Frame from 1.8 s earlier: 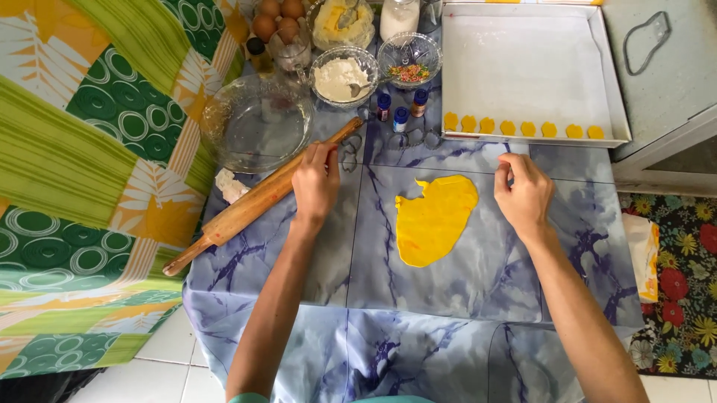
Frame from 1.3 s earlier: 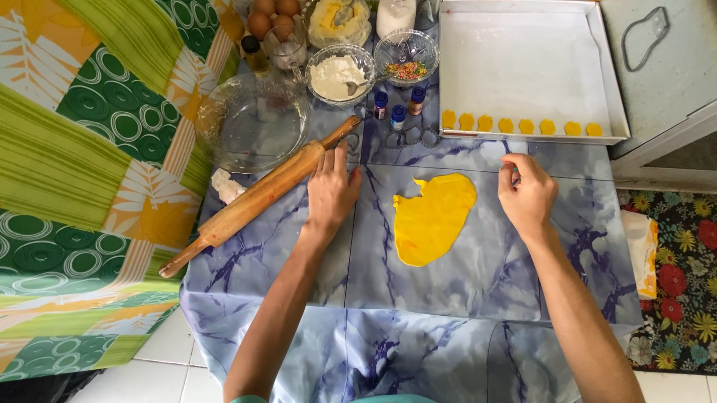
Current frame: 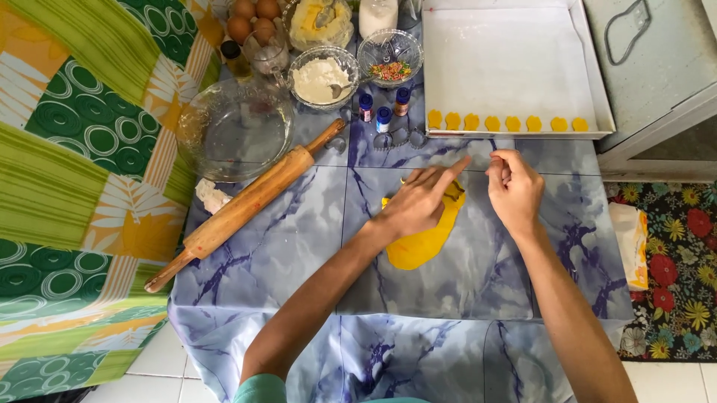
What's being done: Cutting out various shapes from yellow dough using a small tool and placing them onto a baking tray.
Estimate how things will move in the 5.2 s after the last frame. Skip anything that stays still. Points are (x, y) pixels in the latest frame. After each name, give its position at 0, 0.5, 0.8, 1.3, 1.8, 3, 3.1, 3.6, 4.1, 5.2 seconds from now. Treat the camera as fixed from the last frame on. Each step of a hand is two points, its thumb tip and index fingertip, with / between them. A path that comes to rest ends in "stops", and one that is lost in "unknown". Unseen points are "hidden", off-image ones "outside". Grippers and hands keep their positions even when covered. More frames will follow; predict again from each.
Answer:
left hand: (442, 199)/(468, 160) (457, 202)/(462, 154) (454, 204)/(461, 155) (455, 203)/(460, 156) (441, 197)/(450, 186) (437, 207)/(453, 195) (438, 206)/(452, 195) stops
right hand: (497, 156)/(492, 160) (497, 157)/(491, 160) (495, 157)/(490, 161) (494, 158)/(489, 163) (477, 165)/(474, 161) (456, 179)/(455, 160) stops

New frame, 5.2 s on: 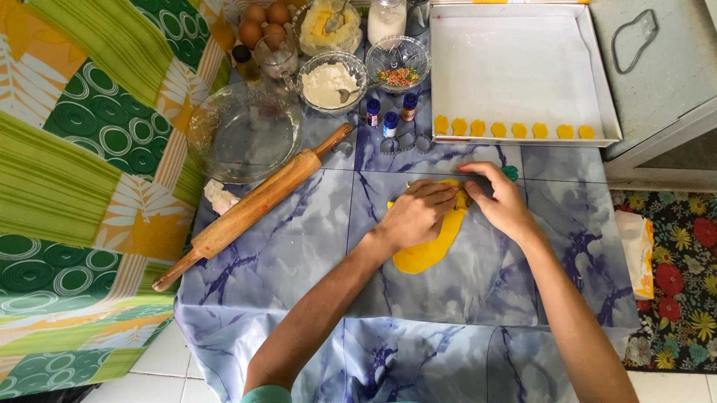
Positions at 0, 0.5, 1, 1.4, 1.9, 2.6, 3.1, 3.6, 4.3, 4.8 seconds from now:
left hand: (442, 206)/(457, 202) (443, 206)/(458, 202) (444, 208)/(458, 196) (452, 223)/(465, 205) (465, 227)/(464, 206) (464, 229)/(463, 200) (463, 227)/(457, 201) (462, 224)/(459, 199) (463, 223)/(460, 199) (466, 218)/(462, 200)
right hand: (466, 183)/(459, 168) (463, 185)/(457, 172) (466, 192)/(458, 175) (464, 207)/(455, 176) (461, 208)/(454, 175) (464, 203)/(455, 172) (461, 195)/(460, 167) (466, 184)/(460, 165) (462, 188)/(459, 167) (461, 189)/(459, 170)

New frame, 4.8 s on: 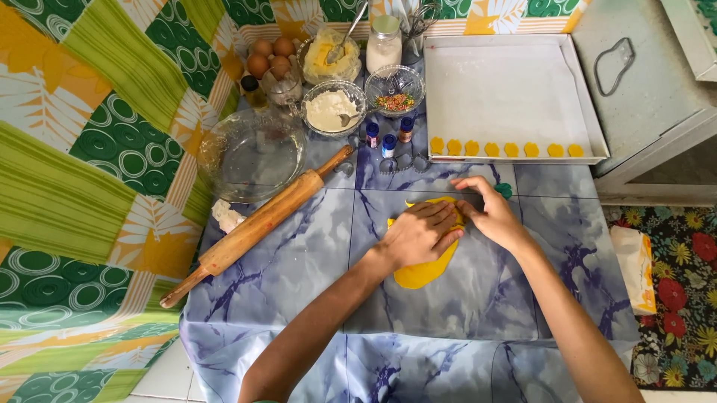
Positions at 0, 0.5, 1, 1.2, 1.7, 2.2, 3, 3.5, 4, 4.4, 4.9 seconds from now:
left hand: (463, 232)/(459, 216) (463, 240)/(458, 213) (463, 239)/(460, 216) (452, 221)/(451, 204) (437, 207)/(459, 202) (444, 199)/(460, 195) (450, 197)/(459, 196) (450, 195)/(452, 197) (452, 197)/(455, 197) (452, 201)/(456, 200) (447, 204)/(456, 201)
right hand: (458, 205)/(455, 188) (458, 200)/(457, 185) (456, 202)/(455, 187) (464, 196)/(456, 185) (466, 188)/(457, 183) (466, 187)/(458, 183) (466, 187)/(458, 184) (459, 203)/(457, 185) (466, 190)/(458, 186) (466, 191)/(457, 194) (461, 197)/(469, 211)

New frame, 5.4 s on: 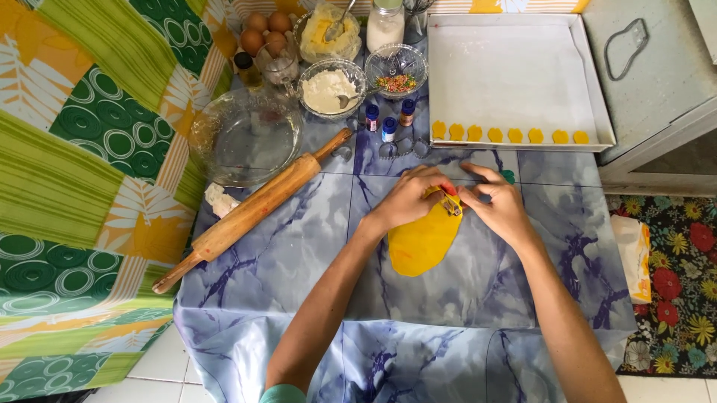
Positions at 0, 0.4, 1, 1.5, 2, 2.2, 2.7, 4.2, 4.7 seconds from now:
flower-shaped yellow dough piece: (453, 200) (453, 200) (463, 186) (466, 181) (469, 170) (467, 168) (472, 165) (478, 175) (476, 142)
left hand: (444, 192)/(453, 192) (441, 195)/(453, 193) (445, 204)/(456, 194) (449, 203)/(459, 196) (467, 198)/(465, 188) (466, 189)/(467, 186) (461, 189)/(461, 189) (437, 167)/(442, 159) (412, 155)/(419, 147)
right hand: (453, 191)/(466, 208) (452, 196)/(464, 205) (462, 185)/(466, 189) (468, 185)/(469, 185) (478, 176)/(472, 177) (480, 175)/(471, 175) (492, 170)/(475, 174) (480, 176)/(484, 168) (495, 134)/(487, 140)

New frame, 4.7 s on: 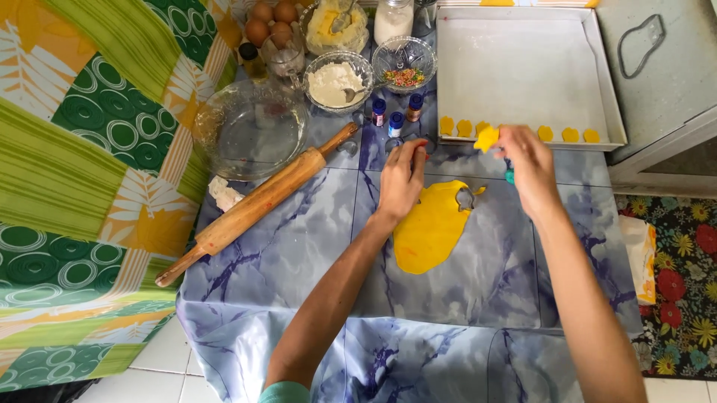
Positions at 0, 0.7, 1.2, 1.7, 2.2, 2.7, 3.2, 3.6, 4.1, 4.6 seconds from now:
flower-shaped yellow dough piece: (486, 139) (451, 99) (450, 102) stops
left hand: (420, 151)/(427, 143) (421, 151)/(427, 138) (422, 151)/(427, 139) (422, 152)/(426, 138) (422, 151)/(426, 137) (422, 151)/(428, 138) (422, 150)/(427, 139) (421, 150)/(425, 139) (447, 184)/(453, 179) (456, 189)/(459, 185)
right hand: (507, 131)/(498, 137) (471, 69)/(453, 94) (463, 76)/(452, 97) (459, 80)/(450, 98) (455, 83)/(456, 100) (460, 84)/(456, 100) (452, 90)/(453, 97) (462, 146)/(464, 135) (454, 211)/(468, 182) (467, 206)/(471, 185)

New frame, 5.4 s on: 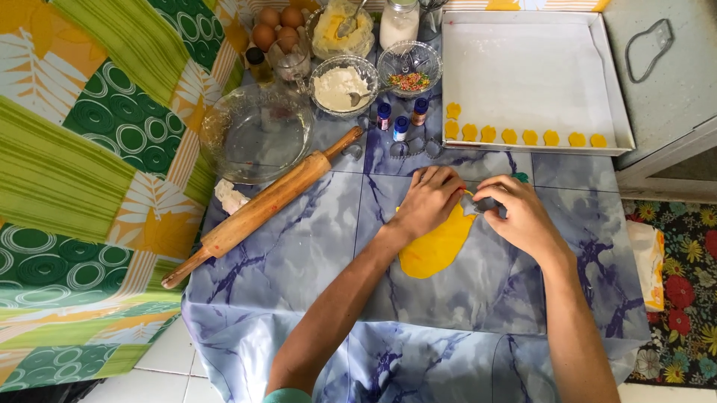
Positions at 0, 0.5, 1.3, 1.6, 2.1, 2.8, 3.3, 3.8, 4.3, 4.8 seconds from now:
small metal flower cookie cutter: (484, 204) (496, 203) (495, 197) (475, 197) (456, 203) stops
left hand: (461, 191)/(461, 191) (458, 187)/(461, 187) (443, 181)/(462, 173) (442, 176)/(457, 168) (444, 176)/(458, 168) (449, 179)/(457, 175) (461, 224)/(453, 193) (456, 218)/(452, 192) (457, 216)/(453, 192) (452, 199)/(451, 174)
right hand: (495, 208)/(476, 202) (505, 201)/(487, 197) (487, 209)/(489, 188) (462, 202)/(476, 190) (440, 207)/(458, 195) (471, 189)/(471, 188) (485, 187)/(481, 190) (480, 188)/(477, 191) (477, 188)/(474, 191) (471, 192)/(479, 176)

